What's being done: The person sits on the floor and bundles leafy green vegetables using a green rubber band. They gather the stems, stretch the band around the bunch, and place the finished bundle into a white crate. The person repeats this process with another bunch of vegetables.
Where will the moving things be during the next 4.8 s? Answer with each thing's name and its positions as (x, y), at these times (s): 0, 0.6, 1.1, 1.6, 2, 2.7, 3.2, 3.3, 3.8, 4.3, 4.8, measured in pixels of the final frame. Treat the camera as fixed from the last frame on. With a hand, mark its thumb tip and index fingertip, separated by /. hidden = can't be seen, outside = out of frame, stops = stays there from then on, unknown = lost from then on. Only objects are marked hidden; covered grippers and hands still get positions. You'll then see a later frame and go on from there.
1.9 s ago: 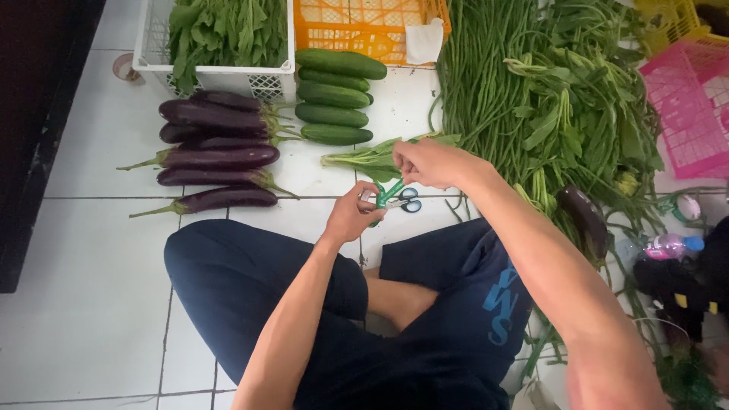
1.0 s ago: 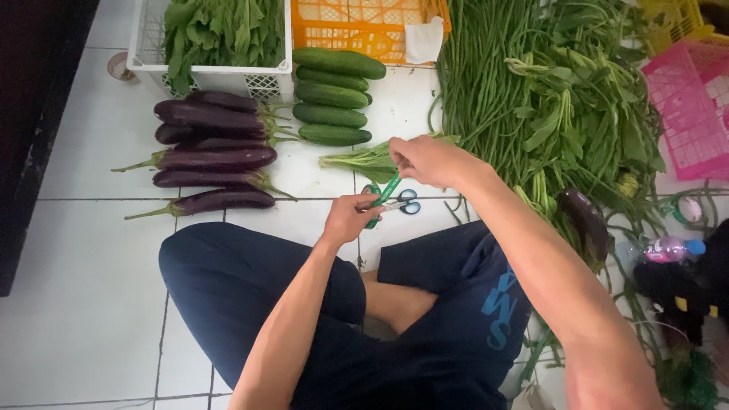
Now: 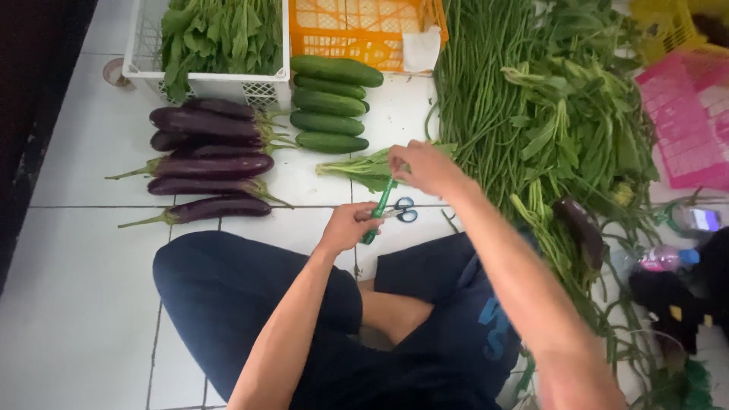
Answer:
green tape roll: (371, 225) (369, 212) (368, 214) (370, 215) (371, 215) (367, 214) (383, 213) (382, 215) (388, 227) (388, 247) (367, 242)
scissors with black and blue handles: (395, 212) (397, 213) (406, 210) (417, 210) (414, 206) (408, 204) (419, 224) (413, 230) stops
strip of green tape: hidden hidden hidden hidden hidden hidden hidden hidden (388, 208) (403, 216) (399, 214)
left hand: (380, 223)/(379, 205) (378, 213)/(370, 192) (377, 212)/(370, 192) (379, 215)/(373, 193) (380, 217)/(374, 195) (374, 213)/(367, 192) (386, 228)/(381, 201) (384, 230)/(378, 200) (386, 243)/(384, 210) (383, 257)/(397, 234) (367, 251)/(384, 219)
right hand: (396, 171)/(394, 165) (409, 223)/(404, 206) (423, 218)/(421, 210) (436, 219)/(431, 207) (432, 214)/(429, 205) (425, 208)/(424, 198) (428, 232)/(429, 229) (422, 234)/(421, 232) (418, 209)/(407, 206) (412, 212)/(406, 201) (412, 214)/(411, 209)

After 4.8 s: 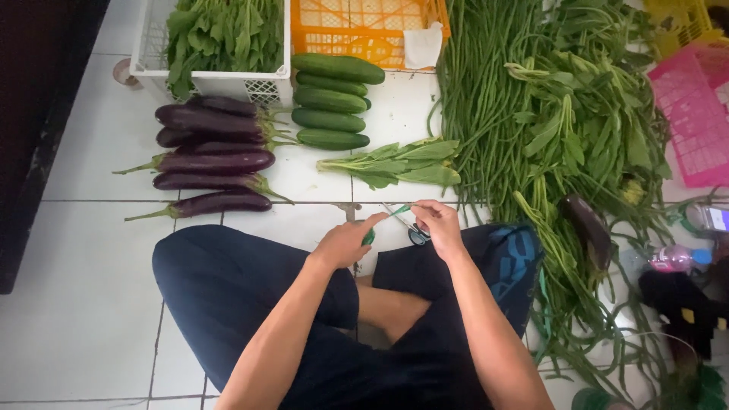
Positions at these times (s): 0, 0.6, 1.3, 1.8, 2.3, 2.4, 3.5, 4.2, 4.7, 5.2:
green tape roll: (366, 237) (342, 238) stops
strip of green tape: (400, 210) (419, 191) (411, 191) (402, 197) (384, 192) (379, 189) (344, 177) (344, 174) (348, 173) (347, 180)
left hand: (366, 246)/(383, 214) (335, 184)/(335, 164) (331, 161)/(324, 152) (336, 167)/(334, 161) (329, 179)/(332, 173) stops
right hand: (413, 209)/(412, 205) (420, 197)/(425, 192) (413, 195)/(415, 191) (410, 200)/(410, 195) (389, 198)/(388, 189) (382, 196)/(381, 186) (346, 182)/(348, 177) (348, 177)/(350, 170) (348, 178)/(351, 169) (348, 187)/(351, 176)

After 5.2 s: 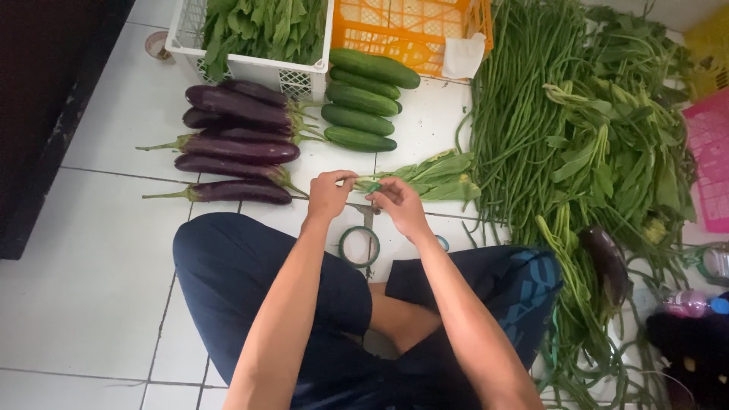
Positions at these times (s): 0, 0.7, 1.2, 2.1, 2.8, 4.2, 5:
right hand: (372, 195)/(376, 183) (376, 185)/(377, 175) (375, 186)/(377, 174) (371, 198)/(375, 187) (374, 200)/(378, 189) (371, 188)/(375, 174) (370, 182)/(375, 168)

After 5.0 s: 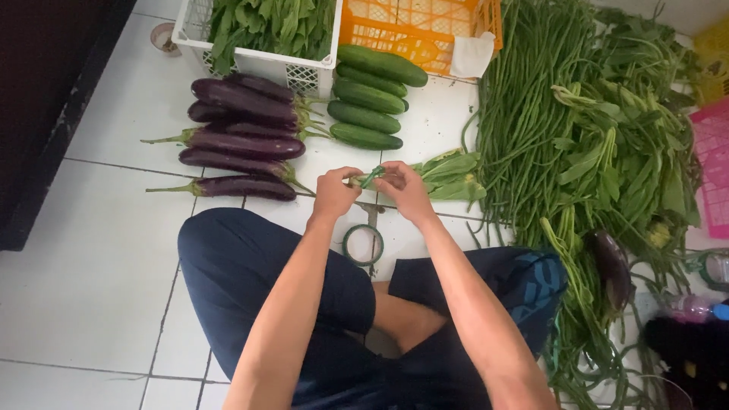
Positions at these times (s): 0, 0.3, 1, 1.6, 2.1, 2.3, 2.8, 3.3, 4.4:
bunch of leafy greens: (424, 179) (423, 179) (426, 180) (428, 180) (433, 182) stops
strip of green tape: (371, 177) (372, 178) (372, 175) (376, 178) (387, 183) (391, 185) (392, 188) (388, 192) (390, 197)
left hand: (355, 189)/(361, 177) (353, 184)/(360, 174) (357, 192)/(364, 179) (360, 196)/(365, 183) (369, 199)/(377, 185) (383, 201)/(376, 183) (383, 201)/(376, 184) (381, 206)/(378, 186) (381, 209)/(382, 191)
right hand: (375, 182)/(381, 168) (377, 187)/(381, 172) (377, 185)/(382, 165) (380, 185)/(383, 168) (391, 189)/(392, 173) (392, 192)/(395, 175) (397, 190)/(395, 178) (396, 189)/(391, 180) (391, 190)/(391, 184)

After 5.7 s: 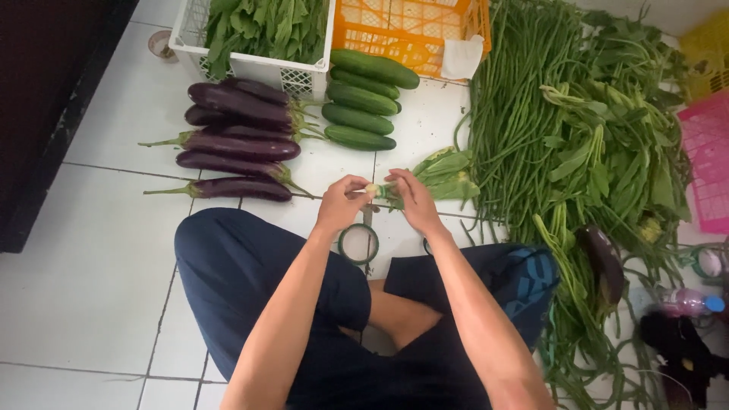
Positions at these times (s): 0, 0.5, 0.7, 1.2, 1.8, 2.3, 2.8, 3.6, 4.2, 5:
strip of green tape: (384, 190) (384, 189) (385, 189) (393, 196) (394, 201) (394, 205) (394, 211) (391, 204) (388, 201) (388, 199)
left hand: (375, 197)/(371, 184) (378, 188)/(372, 178) (381, 190)/(377, 182) (388, 204)/(389, 189) (391, 208)/(390, 194) (389, 208)/(393, 197) (385, 208)/(393, 198) (384, 203)/(390, 192) (383, 202)/(387, 194) (381, 202)/(382, 195)
right hand: (400, 179)/(389, 172) (388, 201)/(390, 188) (387, 202)/(391, 191) (394, 202)/(397, 202) (394, 207)/(398, 205) (396, 211)/(394, 214) (402, 213)/(399, 216) (392, 210)/(399, 213) (385, 209)/(395, 215) (388, 206)/(395, 219)

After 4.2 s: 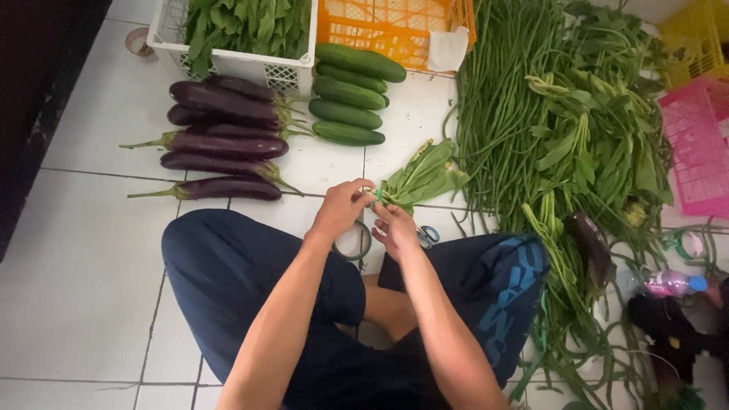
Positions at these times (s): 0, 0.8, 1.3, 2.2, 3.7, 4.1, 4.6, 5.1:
strip of green tape: (378, 195) (378, 192) (378, 193) (380, 186) (411, 188) (414, 189) (423, 187) (422, 184)
left hand: (373, 196)/(376, 188) (370, 196)/(371, 189) (370, 197)/(370, 190) (374, 191)/(370, 184) (391, 198)/(390, 177) (406, 201)/(406, 180) (410, 208)/(418, 186) (400, 216)/(410, 186)
right hand: (375, 203)/(385, 208) (378, 200)/(386, 213) (371, 205)/(385, 214) (380, 207)/(391, 181) (399, 192)/(418, 178) (403, 192)/(421, 181) (415, 194)/(428, 187) (415, 185)/(436, 174)

